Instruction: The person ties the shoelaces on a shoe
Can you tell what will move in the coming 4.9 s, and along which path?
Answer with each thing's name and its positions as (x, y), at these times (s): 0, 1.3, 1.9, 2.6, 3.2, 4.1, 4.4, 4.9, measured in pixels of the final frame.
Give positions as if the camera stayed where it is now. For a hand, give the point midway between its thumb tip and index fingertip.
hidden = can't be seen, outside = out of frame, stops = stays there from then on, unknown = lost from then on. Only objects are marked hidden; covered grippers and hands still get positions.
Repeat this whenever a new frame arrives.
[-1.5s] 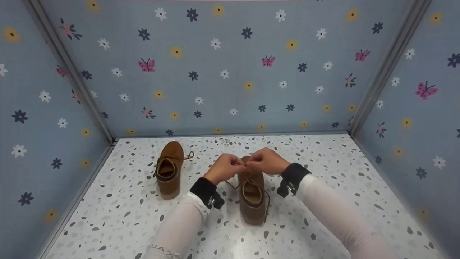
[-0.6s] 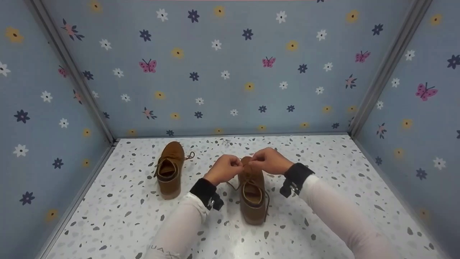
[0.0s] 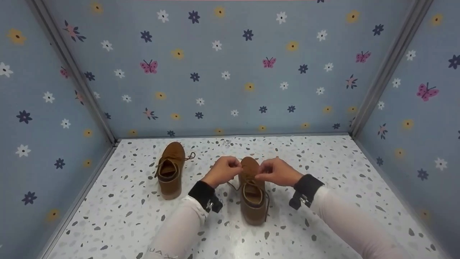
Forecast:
left hand: (237, 166) (233, 171) (235, 176) (235, 180) (236, 180) (239, 186) (239, 186) (233, 175)

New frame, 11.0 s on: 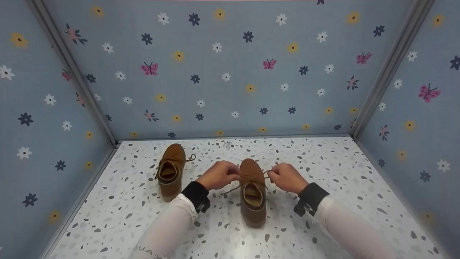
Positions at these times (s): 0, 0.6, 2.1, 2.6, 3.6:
left hand: (236, 175) (236, 177) (233, 178) (229, 180) (226, 181)
right hand: (266, 174) (269, 172) (273, 171) (276, 172) (278, 172)

